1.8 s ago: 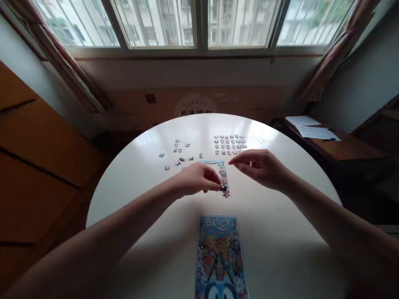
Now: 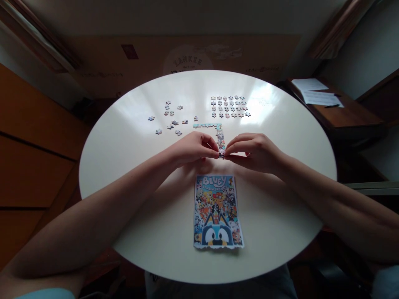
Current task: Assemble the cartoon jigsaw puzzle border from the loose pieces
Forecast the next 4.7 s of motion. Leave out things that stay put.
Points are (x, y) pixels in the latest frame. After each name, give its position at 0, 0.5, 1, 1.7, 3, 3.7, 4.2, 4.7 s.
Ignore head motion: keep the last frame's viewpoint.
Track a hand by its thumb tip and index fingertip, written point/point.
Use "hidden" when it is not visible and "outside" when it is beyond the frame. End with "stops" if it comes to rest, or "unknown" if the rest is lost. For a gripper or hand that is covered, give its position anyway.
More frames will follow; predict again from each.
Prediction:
dark blue corner puzzle piece: (222, 155) (224, 158) (223, 161) (224, 163) (221, 159) stops
left hand: (221, 157)/(219, 153) (214, 150)/(220, 152) (215, 155)/(228, 158) (213, 154)/(225, 155) (221, 156)/(224, 159) (222, 152)/(224, 155) (206, 141)/(208, 129) (209, 145)/(208, 131)
right hand: (227, 158)/(224, 159) (230, 161)/(228, 162) (231, 163)/(227, 164) (231, 166)/(229, 166) (228, 161)/(224, 163) (230, 160)/(224, 162) (226, 161)/(214, 135) (233, 163)/(219, 155)

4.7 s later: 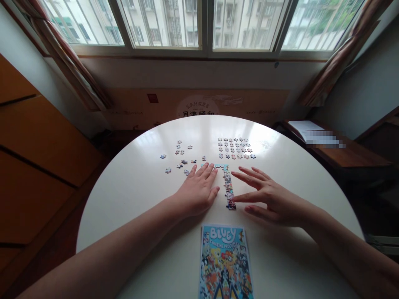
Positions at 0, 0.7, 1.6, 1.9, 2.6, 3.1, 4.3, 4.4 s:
left hand: (220, 188)/(219, 171) (219, 187)/(219, 171) (225, 209)/(233, 201) (223, 209)/(232, 204) (221, 209)/(234, 203) (198, 176)/(210, 180) (147, 152)/(154, 148) (151, 154)/(157, 150)
right hand: (246, 211)/(231, 201) (241, 211)/(227, 200) (240, 181)/(231, 167) (235, 172)/(224, 163) (233, 176)/(225, 167) (238, 172)/(227, 159) (261, 162)/(253, 156) (260, 162)/(252, 157)

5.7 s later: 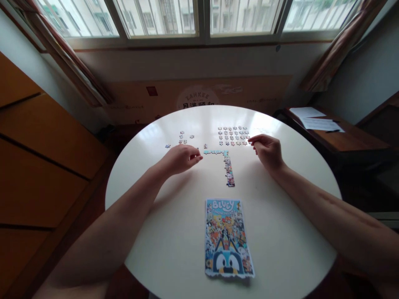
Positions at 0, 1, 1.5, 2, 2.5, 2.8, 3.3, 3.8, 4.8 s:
navy and tan edge puzzle piece: (195, 148) (195, 148) (195, 148) (195, 148) (195, 148) (194, 149) (199, 158) (205, 169) (215, 179)
left hand: (200, 157)/(197, 162) (193, 148)/(182, 153) (189, 141)/(177, 150) (177, 138)/(176, 140) (186, 149)/(188, 148) (192, 149)/(194, 146) (197, 157)/(200, 158) (204, 168)/(207, 167) (212, 177)/(215, 177)
right hand: (256, 144)/(248, 141) (256, 144)/(249, 141) (256, 143)/(249, 141) (255, 145)/(249, 142) (251, 145)/(246, 144) (250, 145)/(245, 144) (252, 144)/(246, 143) (249, 147)/(242, 147) (246, 162)/(235, 164)

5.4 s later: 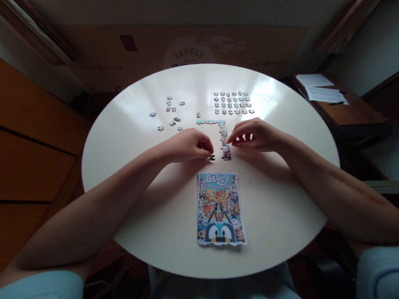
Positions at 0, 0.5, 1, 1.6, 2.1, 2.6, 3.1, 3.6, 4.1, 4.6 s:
navy and tan edge puzzle piece: (211, 158) (211, 157) (210, 157) (220, 156) stops
left hand: (208, 155)/(213, 156) (208, 155)/(214, 155) (206, 155)/(210, 153) (212, 153)/(221, 155) (216, 154)/(221, 155) (219, 154)/(220, 155) (219, 154)/(220, 156) (213, 150)/(215, 151) (212, 154)/(216, 155) (214, 155)/(217, 156)
right hand: (236, 145)/(228, 145) (232, 147)/(226, 148) (229, 155)/(224, 154) (230, 159)/(226, 160) (231, 159)/(226, 161) (230, 159)/(226, 160) (230, 159)/(226, 160) (230, 160)/(226, 161) (231, 154)/(227, 152) (231, 151)/(227, 151)

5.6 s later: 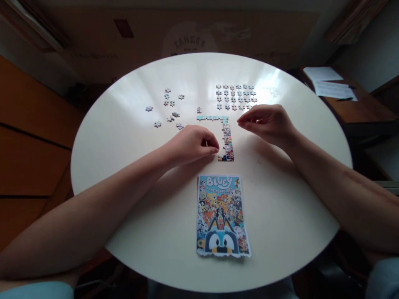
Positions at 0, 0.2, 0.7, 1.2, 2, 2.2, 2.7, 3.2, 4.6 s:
black and blue edge puzzle piece: (175, 115) (175, 115) (175, 115) (175, 115) (175, 115) (175, 115) (175, 115) (170, 115) (204, 154)
left hand: (216, 150)/(219, 151) (216, 150)/(219, 150) (215, 150)/(218, 150) (214, 150)/(218, 150) (139, 71)/(143, 75) (143, 85)/(145, 89) (147, 102)/(152, 103) (167, 111)/(173, 114) (200, 147)/(202, 150)

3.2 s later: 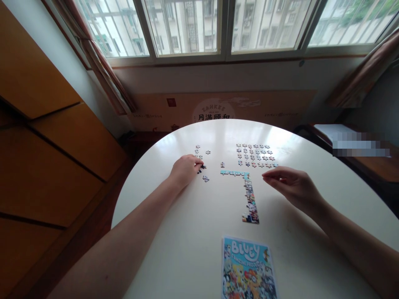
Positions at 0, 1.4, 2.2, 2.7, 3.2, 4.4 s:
black and blue edge puzzle piece: (203, 167) (233, 211) (238, 213) (239, 212) (239, 218) (242, 215)
left hand: (200, 164)/(204, 166) (229, 202)/(231, 206) (232, 211)/(234, 211) (232, 211)/(234, 212) (232, 216)/(231, 221) (236, 214)/(235, 219)
right hand: (265, 180)/(262, 177) (263, 181)/(261, 181) (266, 182)/(264, 181) (263, 200)/(260, 200) (263, 199)/(259, 200) (254, 223)/(244, 222)

